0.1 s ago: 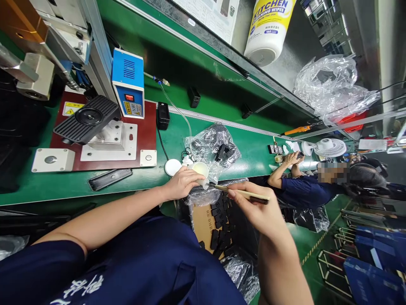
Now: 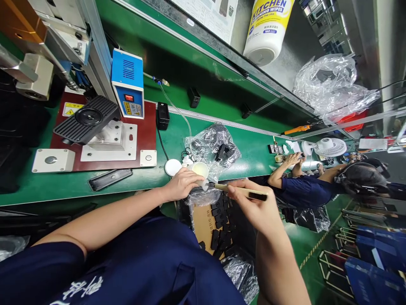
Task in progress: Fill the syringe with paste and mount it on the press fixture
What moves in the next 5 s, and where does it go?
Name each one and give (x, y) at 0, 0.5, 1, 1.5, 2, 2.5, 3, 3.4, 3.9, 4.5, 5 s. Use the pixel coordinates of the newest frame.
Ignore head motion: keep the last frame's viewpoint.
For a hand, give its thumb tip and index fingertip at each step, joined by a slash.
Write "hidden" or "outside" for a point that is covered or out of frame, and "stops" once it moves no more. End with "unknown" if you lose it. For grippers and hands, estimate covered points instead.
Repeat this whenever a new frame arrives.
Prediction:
wooden-handled metal spatula: (236, 191) (241, 199) (233, 197) (232, 202) (247, 203) (219, 177) (210, 173) (211, 173) (213, 175) stops
clear plastic syringe barrel: (204, 184) (202, 183) (202, 185) (202, 187) (196, 180) (184, 184) (189, 187) (190, 188) (192, 191) stops
left hand: (199, 183)/(205, 181) (198, 185)/(203, 181) (196, 186)/(202, 183) (195, 186)/(201, 183) (190, 181)/(195, 178) (181, 186)/(186, 183) (187, 189)/(191, 188) (187, 189)/(191, 187) (191, 193)/(193, 192) stops
right hand: (229, 188)/(226, 190) (231, 194)/(228, 194) (228, 198)/(224, 197) (227, 200)/(222, 200) (244, 202)/(241, 199) (218, 177)/(216, 176) (208, 172)/(207, 172) (210, 172)/(210, 173) stops

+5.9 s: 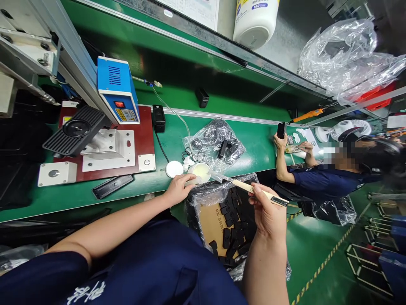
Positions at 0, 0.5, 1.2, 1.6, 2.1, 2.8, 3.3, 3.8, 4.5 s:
wooden-handled metal spatula: (250, 188) (248, 193) (237, 183) (226, 186) (231, 191) (237, 198) (236, 204) (245, 195) (225, 188)
clear plastic syringe barrel: (197, 180) (202, 180) (205, 186) (202, 186) (202, 186) (201, 184) (203, 189) (202, 184) (204, 182)
left hand: (194, 184)/(195, 179) (200, 184)/(201, 178) (200, 187)/(204, 183) (197, 186)/(202, 182) (196, 186)/(202, 182) (196, 186)/(202, 183) (197, 187)/(203, 183) (200, 188)/(203, 183) (199, 185)/(201, 171)
right hand: (253, 186)/(253, 185) (252, 190)/(252, 189) (232, 181)/(231, 182) (221, 189)/(217, 187) (223, 190)/(219, 188) (227, 196)/(224, 197) (232, 200)/(229, 199) (237, 193)/(238, 193) (229, 191)/(228, 191)

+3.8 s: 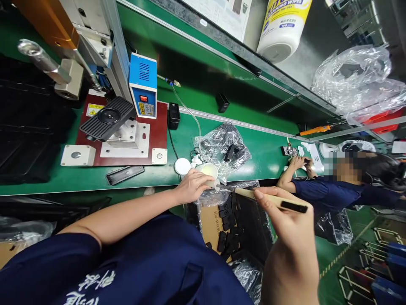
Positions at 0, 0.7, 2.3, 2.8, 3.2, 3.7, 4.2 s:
wooden-handled metal spatula: (259, 197) (240, 188) (264, 201) (265, 205) (262, 207) (245, 196) (237, 190)
left hand: (210, 187)/(213, 183) (210, 184)/(214, 171) (210, 181)/(212, 176) (211, 183)/(213, 178) (209, 182)/(211, 177) (208, 185)/(212, 181) (209, 185)/(212, 181)
right hand: (251, 193)/(250, 194) (244, 191)/(242, 191) (266, 202)/(266, 201) (267, 207)/(269, 205) (263, 209)/(264, 205) (245, 193)/(242, 194) (239, 192)/(236, 193)

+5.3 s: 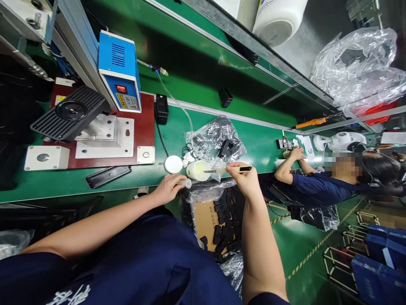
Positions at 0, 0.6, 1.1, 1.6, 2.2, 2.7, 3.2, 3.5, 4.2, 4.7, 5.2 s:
wooden-handled metal spatula: (227, 170) (220, 168) (219, 166) (218, 159) (217, 160) (213, 159) (211, 165) (218, 165) (256, 187) (246, 187) (247, 188)
clear plastic syringe barrel: (186, 183) (184, 183) (190, 186) (192, 185) (193, 182) (193, 183) (193, 182) (191, 182) (202, 178) stops
left hand: (182, 184)/(186, 181) (179, 184)/(183, 181) (185, 188)/(189, 186) (187, 187)/(191, 185) (188, 184)/(192, 182) (187, 184)/(192, 183) (188, 184)/(192, 183) (186, 183)/(190, 182) (198, 180)/(201, 177) (200, 182)/(203, 179) (200, 181)/(204, 178)
right hand: (226, 167)/(228, 168) (218, 167)/(219, 166) (217, 163)/(217, 165) (217, 156)/(217, 157) (216, 158)/(215, 159) (210, 157)/(209, 158) (208, 167)/(207, 167) (215, 165)/(216, 166) (262, 185)/(262, 182) (247, 186)/(247, 183) (239, 186)/(238, 185)

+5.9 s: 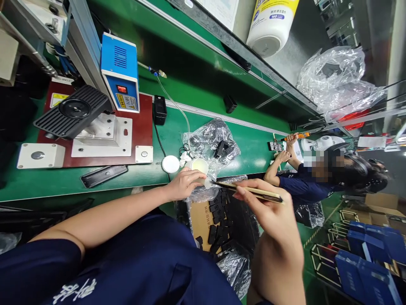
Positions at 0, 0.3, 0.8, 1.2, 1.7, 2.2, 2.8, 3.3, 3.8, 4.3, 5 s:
wooden-handled metal spatula: (244, 190) (252, 198) (238, 192) (235, 195) (233, 194) (239, 198) (249, 191) (240, 201) (237, 196) (238, 196) (242, 193)
right hand: (237, 187)/(234, 188) (247, 197)/(244, 193) (234, 192)/(232, 192) (231, 193)/(229, 192) (232, 193)/(231, 193) (232, 197)/(230, 194) (247, 186)/(247, 186) (236, 203)/(232, 201) (230, 195)/(228, 193) (231, 194)/(228, 192) (233, 189)/(231, 188)

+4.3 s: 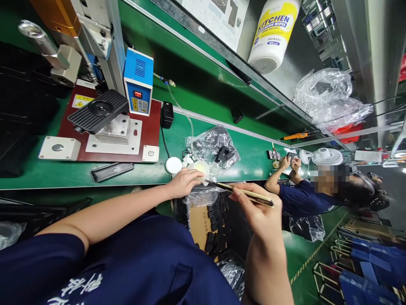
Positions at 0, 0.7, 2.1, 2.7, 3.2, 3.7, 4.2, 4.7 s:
wooden-handled metal spatula: (237, 191) (241, 189) (250, 191) (248, 186) (220, 175) stops
clear plastic syringe barrel: (204, 180) (205, 181) (205, 180) (196, 173) (185, 183) (188, 184) (195, 189) (192, 189)
left hand: (198, 181)/(203, 179) (200, 181)/(205, 178) (200, 180)/(204, 177) (195, 177)/(198, 173) (183, 185)/(185, 184) (186, 185)/(189, 185) (192, 191)/(196, 190) (189, 189)/(193, 187)
right hand: (231, 189)/(228, 188) (233, 185)/(231, 185) (249, 192)/(249, 187) (252, 184)/(252, 182) (219, 173)/(219, 174) (216, 171)/(214, 170) stops

